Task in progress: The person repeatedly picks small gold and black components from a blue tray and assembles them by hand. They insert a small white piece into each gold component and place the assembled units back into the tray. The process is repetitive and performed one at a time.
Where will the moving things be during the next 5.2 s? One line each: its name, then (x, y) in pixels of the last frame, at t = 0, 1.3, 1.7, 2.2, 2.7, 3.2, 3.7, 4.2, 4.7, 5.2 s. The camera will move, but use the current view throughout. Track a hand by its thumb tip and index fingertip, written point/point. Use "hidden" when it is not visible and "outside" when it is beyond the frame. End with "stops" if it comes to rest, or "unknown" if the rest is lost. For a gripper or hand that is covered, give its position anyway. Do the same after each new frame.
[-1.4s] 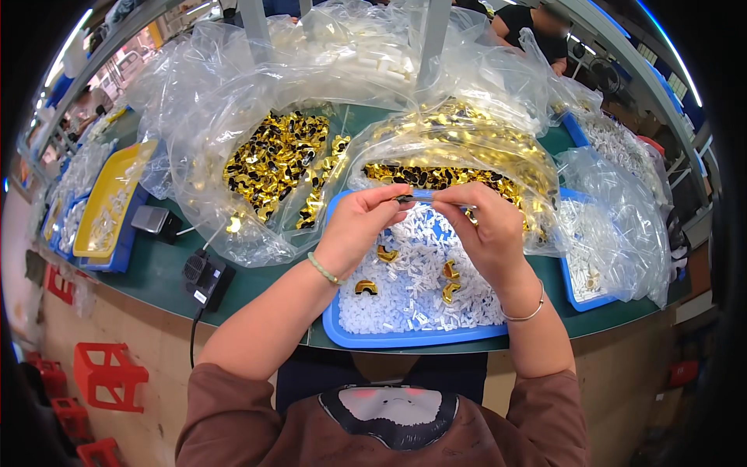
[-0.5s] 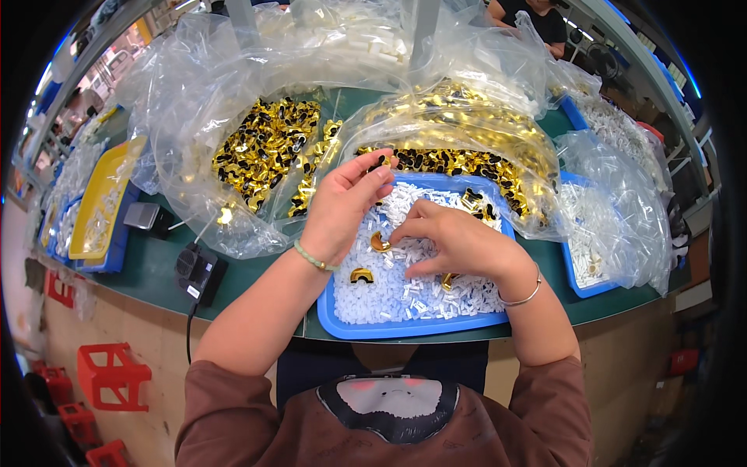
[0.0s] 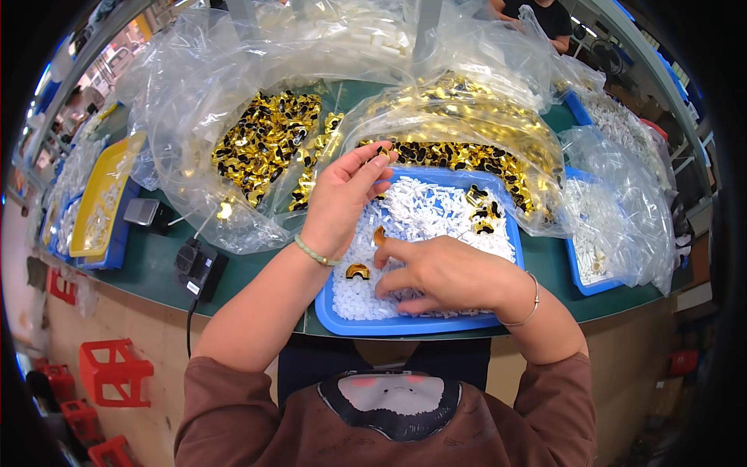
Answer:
curved gold and black component: (384, 153) (372, 148) (375, 147) (375, 147) (390, 159) (404, 175) (407, 178) (411, 178) (411, 185) (414, 199)
curved gold and black component: (357, 271) (372, 255) (409, 220) stops
left hand: (381, 158)/(389, 146) (371, 152)/(374, 140) (373, 153)/(376, 141) (373, 153)/(375, 141) (388, 166)/(392, 151) (396, 170)/(410, 156) (400, 176)/(415, 161) (401, 177)/(417, 164) (404, 185)/(417, 172) (413, 200)/(427, 183)
right hand: (407, 302)/(392, 291) (382, 305)/(368, 293) (381, 312)/(347, 310) (411, 255)/(407, 236) (424, 227)/(423, 217) (428, 183)/(430, 175) (429, 184)/(427, 175) (428, 188)/(431, 180) (426, 194)/(428, 180) (427, 205)/(419, 190)

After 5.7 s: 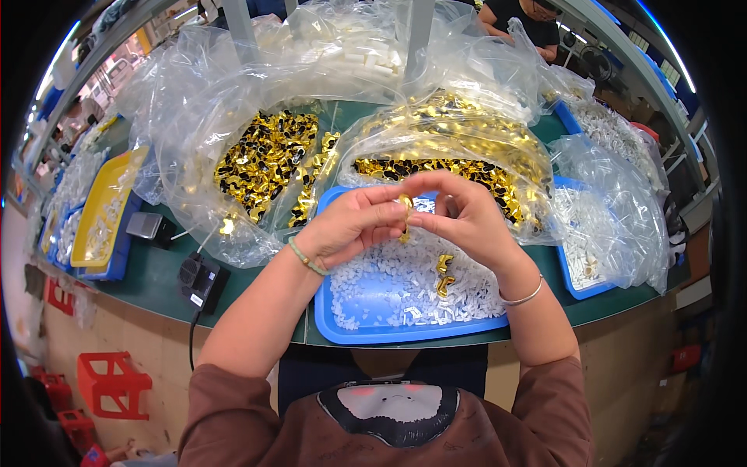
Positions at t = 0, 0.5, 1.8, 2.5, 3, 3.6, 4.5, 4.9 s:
curved gold and black component: (404, 235) (404, 235) (403, 199) stops
left hand: (394, 200)/(410, 190) (377, 206)/(388, 185) (403, 206)/(407, 189) (405, 205)/(406, 190) (405, 208)/(409, 194) (404, 200)/(405, 180) (396, 193)/(406, 181) (393, 190)/(408, 182)
right hand: (415, 218)/(412, 196) (423, 243)/(419, 233) (419, 197)/(417, 192) (419, 200)/(421, 197) (420, 201)/(420, 199) (422, 200)/(424, 190) (424, 227)/(422, 218) (427, 210)/(427, 204)

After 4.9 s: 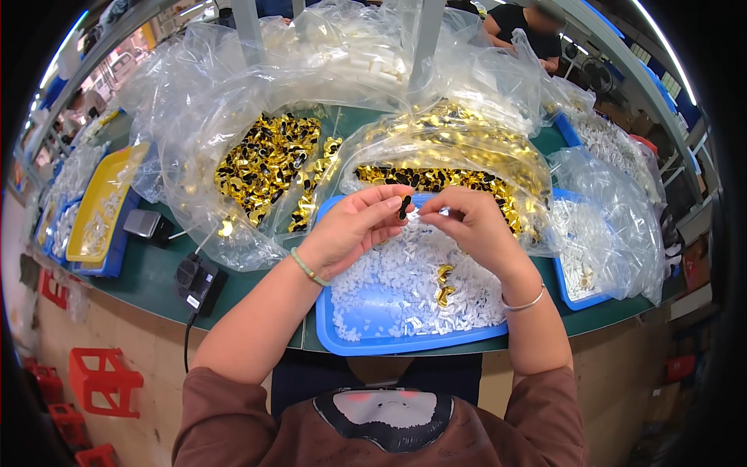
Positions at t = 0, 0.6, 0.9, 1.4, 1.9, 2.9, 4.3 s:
metal tweezers: (455, 215) (457, 208) (451, 219) (446, 217) (442, 222) (438, 221) hidden
curved gold and black component: (405, 207) (407, 213) (406, 212) (404, 217) (404, 215) (409, 213) (409, 227)
left hand: (395, 199)/(409, 191) (399, 208)/(412, 199) (399, 210)/(412, 202) (397, 204)/(414, 198) (396, 204)/(415, 199) (404, 217)/(417, 205) (404, 226)/(415, 221)
right hand: (428, 219)/(427, 213) (428, 212)/(428, 207) (427, 219)/(431, 214) (418, 214)/(421, 209) (414, 219)/(419, 214) (417, 217)/(421, 206) (416, 236)/(418, 221)

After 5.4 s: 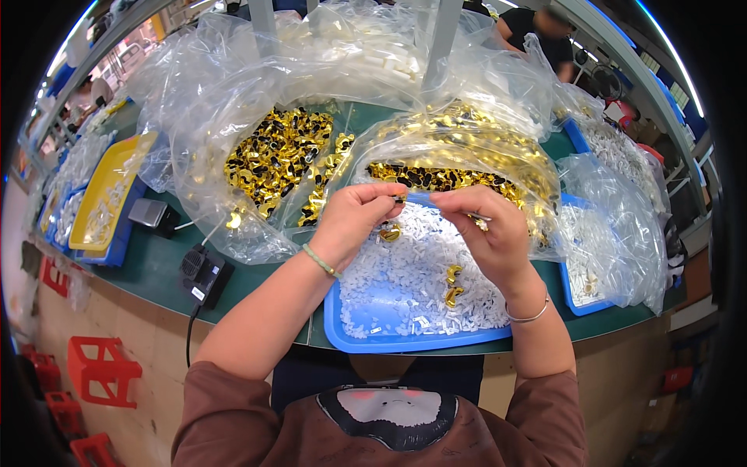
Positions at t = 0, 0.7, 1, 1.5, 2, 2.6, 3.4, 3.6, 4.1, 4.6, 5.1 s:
metal tweezers: (449, 209) (435, 221) (429, 211) (428, 212) (419, 220) (434, 222) hidden hidden hidden hidden hidden
curved gold and black component: (390, 233) (390, 233) (390, 233) (390, 233) (390, 233) (390, 233) (389, 234) (389, 235) (407, 191) (406, 197) (413, 202)
left hand: (392, 198)/(402, 190) (391, 200)/(402, 191) (395, 201)/(403, 192) (395, 202)/(402, 194) (393, 202)/(402, 197) (391, 198)/(399, 196) (393, 234)/(397, 225) (390, 242)/(396, 229) (402, 195)/(410, 188) (397, 193)/(404, 186) (402, 197)/(413, 191)
right hand: (445, 214)/(445, 203) (431, 227)/(431, 218) (431, 222)/(434, 212) (433, 222)/(437, 214) (429, 236)/(422, 229) (442, 222)/(443, 219) (427, 264)/(430, 254) (428, 264)/(429, 254) (420, 273)/(417, 260) (414, 277)/(411, 268) (432, 216)/(432, 208)

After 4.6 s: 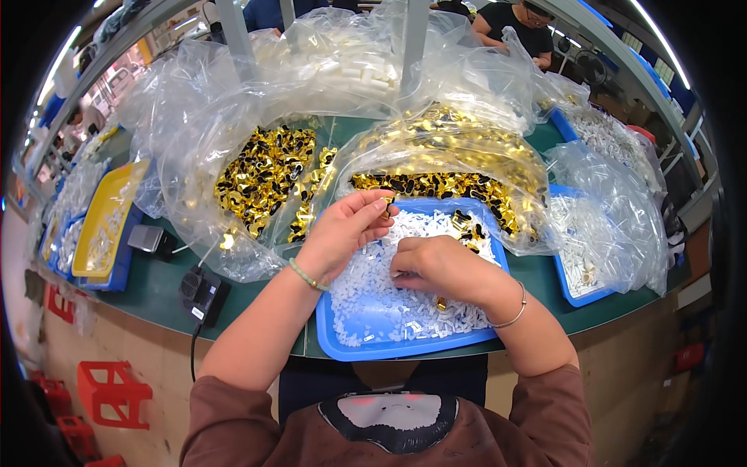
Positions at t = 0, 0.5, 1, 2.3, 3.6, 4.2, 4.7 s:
metal tweezers: hidden hidden hidden hidden hidden (432, 233) (449, 209)
curved gold and black component: (388, 207) (394, 211) (397, 216) (403, 223) (397, 220) (389, 201) (388, 204)
left hand: (381, 202)/(389, 195) (385, 206)/(398, 199) (403, 227)/(404, 204) (406, 230)/(403, 218) (400, 227)/(401, 210) (385, 203)/(392, 188) (379, 200)/(394, 192)
right hand: (405, 284)/(401, 275) (416, 222)/(415, 215) (421, 211)/(421, 205) (421, 222)/(418, 213) (424, 231)/(413, 225) (428, 238)/(427, 233) (425, 213)/(419, 207)

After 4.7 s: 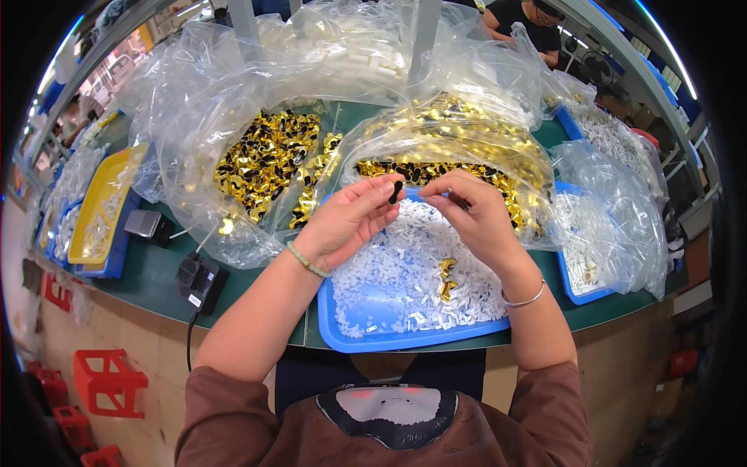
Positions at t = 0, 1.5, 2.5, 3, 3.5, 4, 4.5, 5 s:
metal tweezers: (456, 200) hidden (433, 220) (471, 194) (455, 177) (434, 203) (424, 225) (427, 222)
curved gold and black component: (396, 191) (410, 213) (406, 215) (407, 210) (398, 202) (392, 203) stops
left hand: (385, 188)/(400, 180) (404, 202)/(418, 205) (404, 216)/(417, 203) (403, 209)/(420, 201) (391, 201)/(406, 191) (385, 203)/(400, 192) (387, 210)/(403, 203) (386, 210)/(401, 203)
right hand: (431, 202)/(426, 195) (418, 218)/(427, 198) (416, 223)/(415, 209) (468, 172)/(453, 172) (456, 182)/(455, 169) (427, 209)/(430, 198) (421, 227)/(420, 218) (421, 228)/(420, 218)

